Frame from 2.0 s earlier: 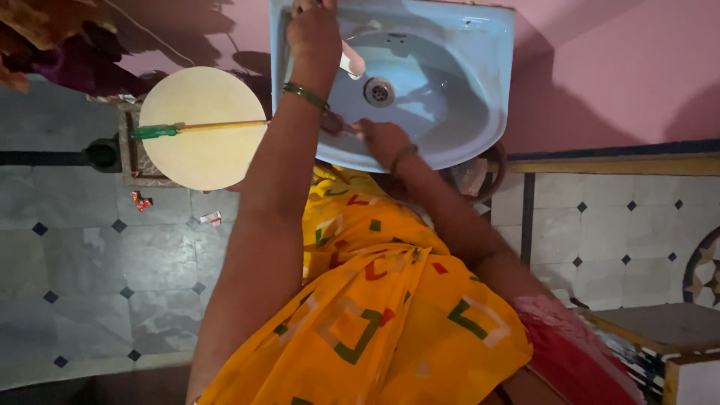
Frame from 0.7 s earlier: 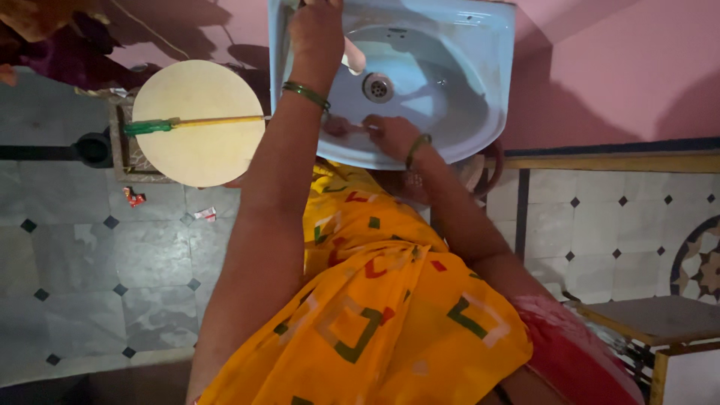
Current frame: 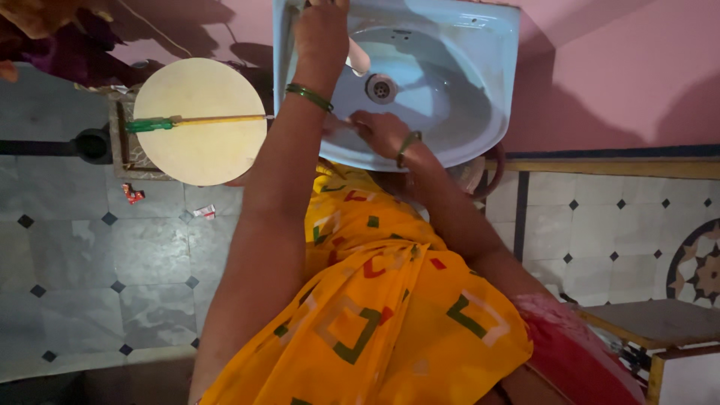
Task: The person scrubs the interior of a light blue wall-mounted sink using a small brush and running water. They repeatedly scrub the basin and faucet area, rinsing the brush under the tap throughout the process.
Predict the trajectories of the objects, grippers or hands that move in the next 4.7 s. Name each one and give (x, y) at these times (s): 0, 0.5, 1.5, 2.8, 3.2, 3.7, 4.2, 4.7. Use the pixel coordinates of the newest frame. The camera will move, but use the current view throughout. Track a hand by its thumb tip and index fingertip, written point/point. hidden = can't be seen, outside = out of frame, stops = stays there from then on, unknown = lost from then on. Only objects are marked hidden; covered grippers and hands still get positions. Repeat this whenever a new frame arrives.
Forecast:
small scrub brush with dark red head: (342, 123) (444, 91) (366, 118) (362, 28) (484, 44) (363, 9) (522, 31) (467, 40)
right hand: (364, 128)/(357, 124) (453, 92)/(457, 93) (389, 123)/(379, 111) (380, 53)/(377, 32) (498, 73)/(492, 52) (383, 47)/(379, 20) (477, 65)/(477, 38) (480, 68)/(477, 47)

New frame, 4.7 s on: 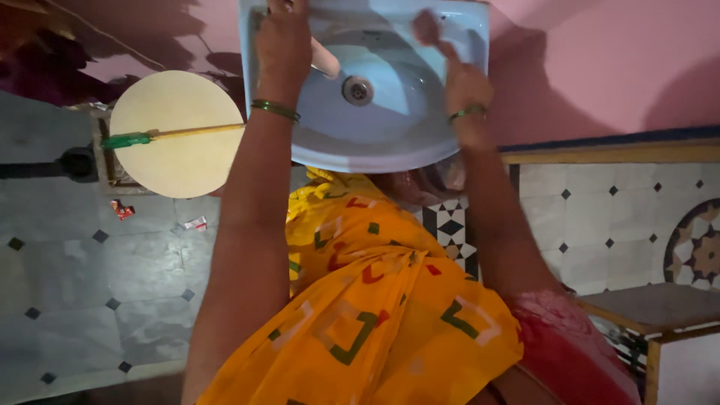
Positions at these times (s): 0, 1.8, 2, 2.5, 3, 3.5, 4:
small scrub brush with dark red head: (434, 37) (296, 155) (295, 92) (414, 121) (349, 122) (319, 119) (365, 95)
right hand: (450, 65)/(445, 44) (338, 172)/(317, 149) (315, 114)/(299, 97) (422, 118)/(411, 121) (370, 125)/(358, 118) (344, 125)/(330, 117) (375, 106)/(374, 103)

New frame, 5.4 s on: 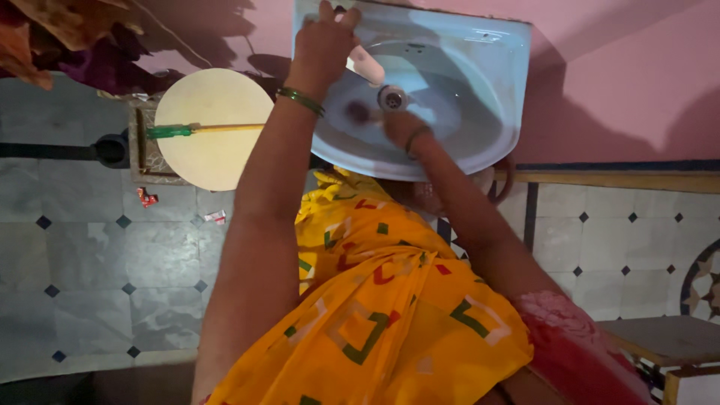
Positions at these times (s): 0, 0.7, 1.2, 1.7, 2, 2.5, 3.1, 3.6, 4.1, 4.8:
small scrub brush with dark red head: (368, 114) (357, 106) (390, 99) (455, 107) (364, 106) (456, 102) (434, 92) (370, 118) (428, 90) (405, 116)
left hand: (355, 39)/(353, 18) (356, 41)/(355, 17) (355, 38)/(353, 17) (352, 39)/(351, 17) (352, 38)/(351, 13) (352, 39)/(349, 13) (354, 37)/(344, 13) (357, 36)/(333, 7) (347, 37)/(344, 14) (343, 39)/(344, 13)
right hand: (390, 122)/(389, 122) (372, 125)/(369, 115) (394, 113)/(390, 103) (451, 108)/(448, 103) (387, 113)/(382, 106) (452, 101)/(454, 99) (444, 99)/(439, 96) (384, 125)/(381, 120) (444, 104)/(436, 95) (426, 122)/(412, 116)

